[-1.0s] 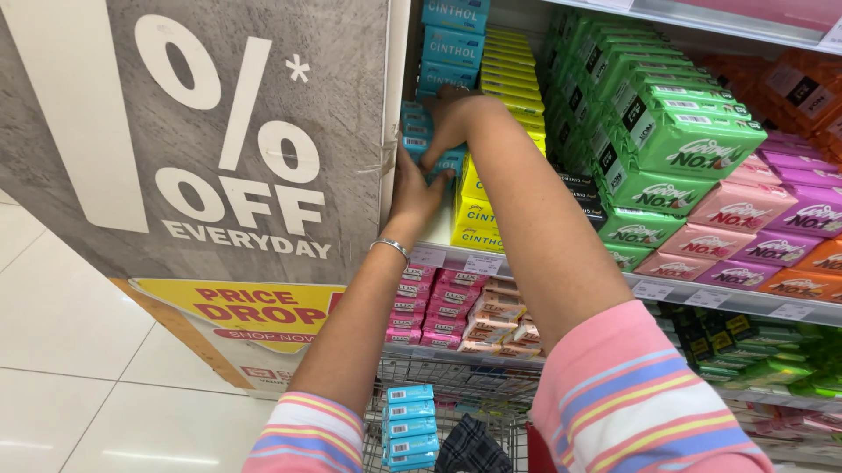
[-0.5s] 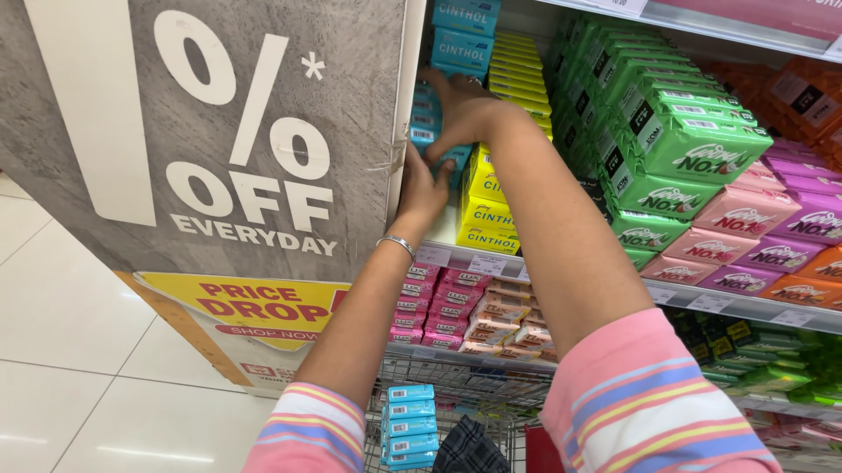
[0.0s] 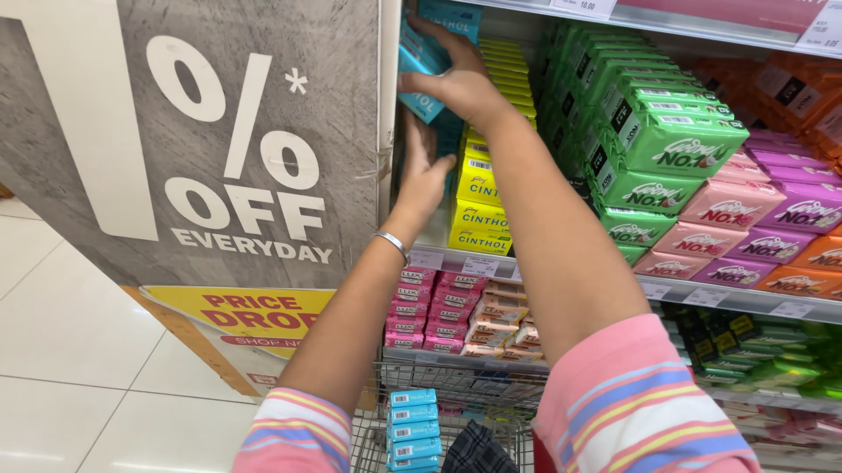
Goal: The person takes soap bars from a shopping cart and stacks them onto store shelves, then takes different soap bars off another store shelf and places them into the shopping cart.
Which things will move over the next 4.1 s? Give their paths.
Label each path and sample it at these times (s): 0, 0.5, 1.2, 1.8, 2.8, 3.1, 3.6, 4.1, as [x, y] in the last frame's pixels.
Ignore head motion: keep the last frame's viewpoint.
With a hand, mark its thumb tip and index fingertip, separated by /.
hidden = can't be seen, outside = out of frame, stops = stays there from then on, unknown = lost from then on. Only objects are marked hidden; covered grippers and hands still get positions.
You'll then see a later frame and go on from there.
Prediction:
stack of blue Cinthol soap bars: [421, 71] [472, 165] [418, 393] [413, 400] [449, 437] stops
stack of yellow Cinthol soap bars: [482, 160] [482, 160] [482, 160] [482, 160] [482, 160] [511, 143] stops
left hand: [455, 156]/[411, 103] [399, 156]/[435, 145] [399, 394]/[392, 369] [399, 405]/[383, 382] [508, 162]/[457, 120] [508, 157]/[472, 123] [508, 159]/[472, 126] [505, 163]/[471, 130]
right hand: [402, 92]/[414, 19] [443, 194]/[451, 88] [424, 406]/[445, 355] [421, 415]/[423, 379] [529, 150]/[576, 107] [527, 147]/[550, 120] stops

